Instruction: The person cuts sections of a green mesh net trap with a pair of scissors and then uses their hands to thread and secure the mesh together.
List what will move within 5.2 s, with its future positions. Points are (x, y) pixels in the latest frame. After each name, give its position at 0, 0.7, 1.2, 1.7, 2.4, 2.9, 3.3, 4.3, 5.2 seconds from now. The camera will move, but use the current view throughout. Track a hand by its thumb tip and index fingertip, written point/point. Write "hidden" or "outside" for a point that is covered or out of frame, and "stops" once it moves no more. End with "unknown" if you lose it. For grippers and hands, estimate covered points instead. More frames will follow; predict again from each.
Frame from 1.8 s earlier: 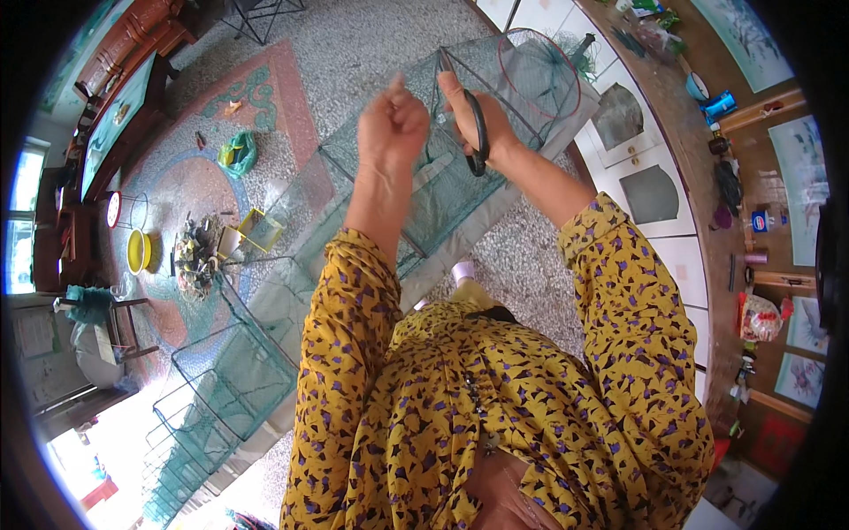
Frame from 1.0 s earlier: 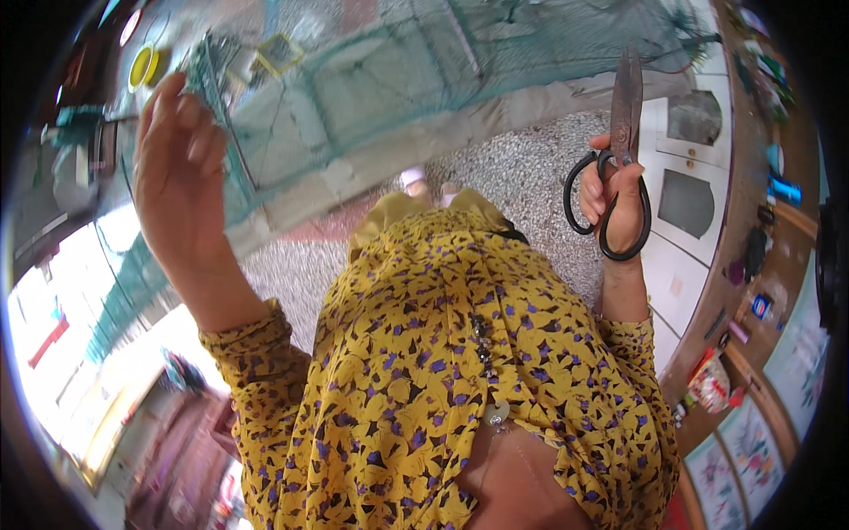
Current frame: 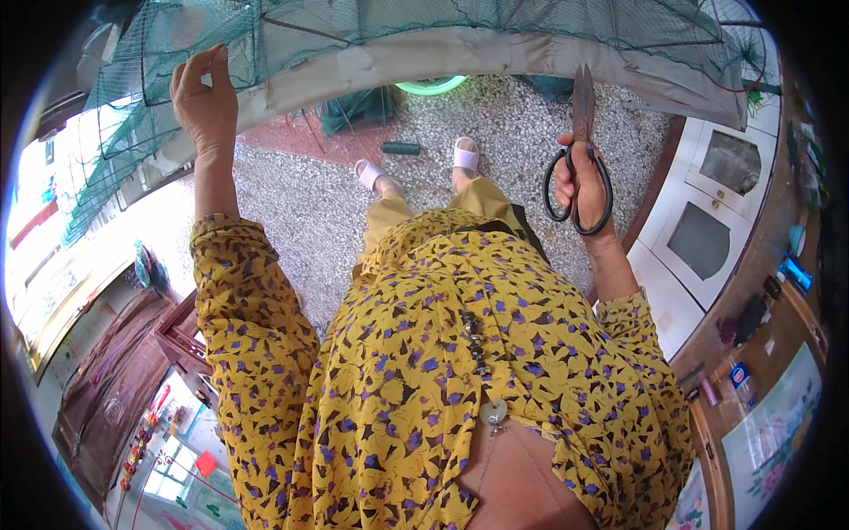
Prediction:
black-handled scissors: (581, 151) (531, 112) (509, 94) (598, 112) (619, 110) (615, 120) (599, 91) outside outside
left hand: (224, 51)/(221, 50) (219, 47)/(217, 46) (239, 49)/(239, 40) (261, 55)/(263, 40) (292, 86)/(286, 82) (290, 100)/(285, 95) (301, 104)/(295, 102) (331, 104)/(325, 102) (350, 107)/(346, 102)
right hand: (581, 144)/(559, 142) (524, 115)/(505, 107) (524, 122)/(477, 92) (649, 109)/(566, 116) (643, 106)/(598, 122) (592, 143)/(598, 123) (577, 116)/(580, 88) outside/(509, 16) outside

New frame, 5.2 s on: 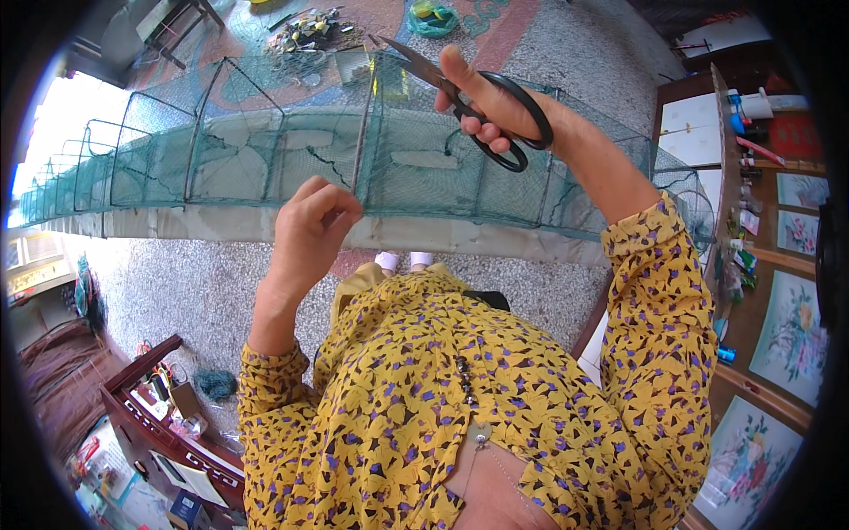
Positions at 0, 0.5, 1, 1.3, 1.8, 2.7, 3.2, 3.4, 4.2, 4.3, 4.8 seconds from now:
black-handled scissors: (462, 101) (453, 102) (515, 144) (546, 139) (590, 264) (564, 354) (575, 299) (578, 278) (614, 272) (613, 278) (611, 300)
left hand: (353, 214)/(353, 209) (344, 215)/(342, 213) (303, 230)/(301, 228) (311, 233)/(307, 232) (398, 260)/(402, 259) (523, 271)/(526, 256) (530, 278)/(534, 264) (521, 278)/(524, 265) (526, 289)/(529, 274) (527, 284)/(532, 270) (576, 183)/(567, 188)
right hand: (444, 61)/(448, 113) (425, 64)/(442, 109) (547, 85)/(485, 164) (596, 94)/(513, 159) (658, 265)/(558, 264) (613, 337)/(527, 347) (612, 278)/(537, 305) (610, 254)/(555, 271) (658, 250)/(593, 261) (657, 261)/(589, 270) (654, 280)/(583, 289)

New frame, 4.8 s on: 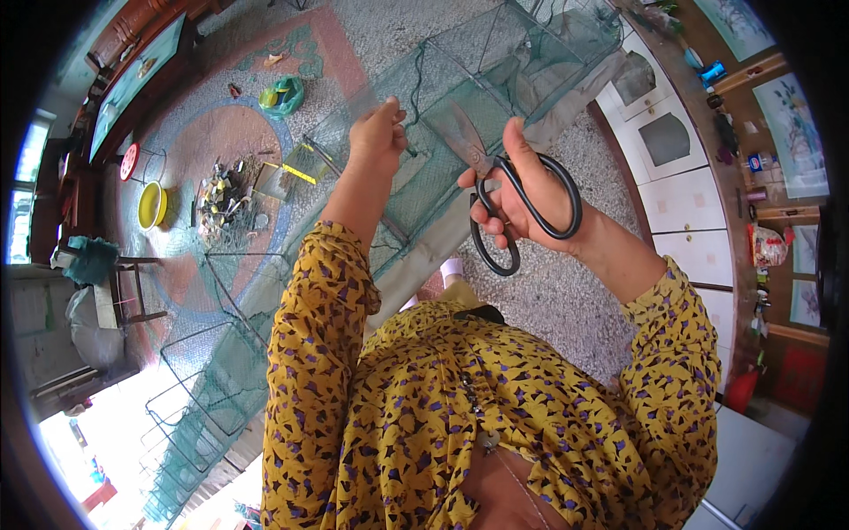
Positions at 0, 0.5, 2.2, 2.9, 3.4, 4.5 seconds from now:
black-handled scissors: (496, 176) (456, 127) (513, 161) (433, 240) (486, 235) (502, 233)
left hand: (394, 97)/(396, 105) (421, 92)/(423, 98) (367, 78)/(389, 72) (251, 313)/(256, 296) (278, 334)/(275, 326) (324, 341)/(318, 342)
right hand: (519, 118)/(468, 188) (449, 63)/(433, 122) (538, 120)/(484, 170) (452, 218)/(424, 257) (498, 225)/(484, 248) (495, 264)/(500, 237)

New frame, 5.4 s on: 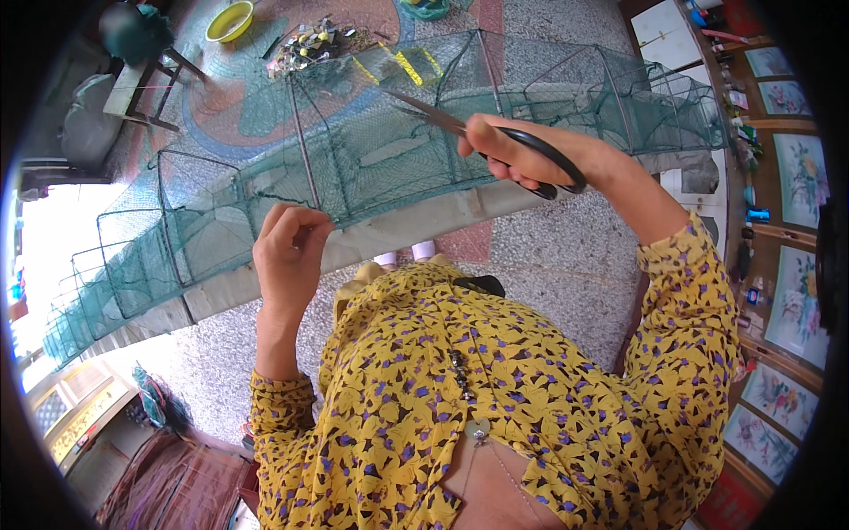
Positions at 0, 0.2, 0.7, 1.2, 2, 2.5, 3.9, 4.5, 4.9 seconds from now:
black-handled scissors: (484, 138) (461, 127) (413, 96) (380, 73) (397, 90) (572, 160) (556, 147) (589, 176) (577, 141)
left hand: (324, 225)/(318, 221) (324, 224)/(319, 221) (327, 220)/(324, 217) (325, 216)/(320, 215) (308, 218)/(304, 216) (410, 179)/(407, 171) (488, 180)/(485, 167) (516, 104)/(514, 106) (543, 73)/(536, 77)
right hand: (476, 128)/(477, 159) (440, 113)/(458, 147) (375, 65)/(410, 112) (334, 49)/(379, 92) (353, 70)/(393, 105) (634, 124)/(530, 158) (588, 105)/(533, 133) (635, 144)/(560, 165) (622, 102)/(555, 134)

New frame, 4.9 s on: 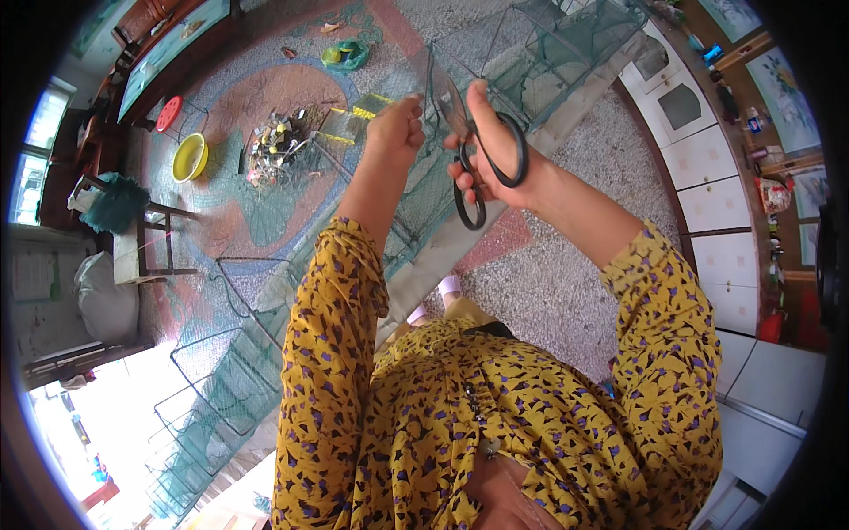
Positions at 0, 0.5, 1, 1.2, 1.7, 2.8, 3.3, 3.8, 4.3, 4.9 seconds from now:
black-handled scissors: (470, 143) (453, 124) (456, 112) (456, 120) (431, 208) (495, 218) (493, 218) (486, 216) (452, 217) (361, 227)
left hand: (414, 94)/(412, 101) (425, 99)/(424, 107) (414, 95)/(421, 90) (368, 73)/(380, 64) (266, 238)/(292, 211) (303, 335)/(298, 329) (307, 336)/(303, 337) (309, 340)/(306, 342) stops
right hand: (479, 80)/(453, 146) (426, 70)/(429, 122) (436, 59)/(440, 121) (445, 70)/(436, 120) (454, 178)/(408, 226) (496, 204)/(496, 226) (482, 249)/(501, 228) (479, 258)/(479, 212) (446, 238)/(463, 221) (318, 231)/(374, 231)

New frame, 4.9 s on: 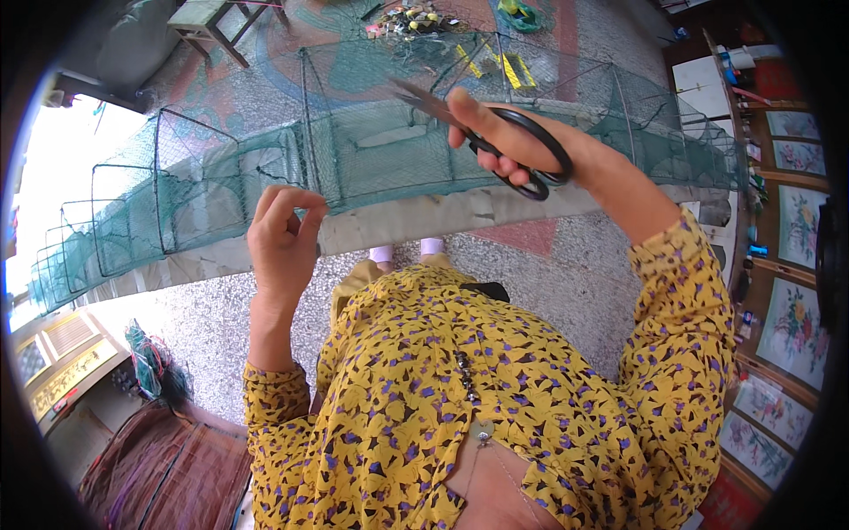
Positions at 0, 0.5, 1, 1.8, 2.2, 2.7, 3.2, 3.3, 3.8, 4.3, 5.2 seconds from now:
black-handled scissors: (478, 132) (457, 107) (427, 87) (402, 57) (411, 53) (414, 50) (516, 76) (539, 82) (525, 149) (541, 221) (558, 184)
left hand: (321, 208)/(317, 205) (322, 205)/(317, 203) (321, 205)/(316, 203) (322, 201)/(322, 196) (327, 198)/(324, 193) (333, 192)/(329, 189) (347, 160)/(345, 156) (338, 154)/(339, 150) (324, 132)/(321, 126) (458, 154)/(453, 137) (509, 175)/(511, 163)
right hand: (459, 99)/(467, 148) (437, 71)/(451, 131) (399, 57)/(422, 108) (361, 25)/(399, 71) (368, 20)/(406, 68) (368, 21)/(406, 63) (538, 32)/(484, 89) (571, 43)/(502, 93) (574, 118)/(491, 150) (591, 196)/(505, 219) (592, 149)/(528, 168)

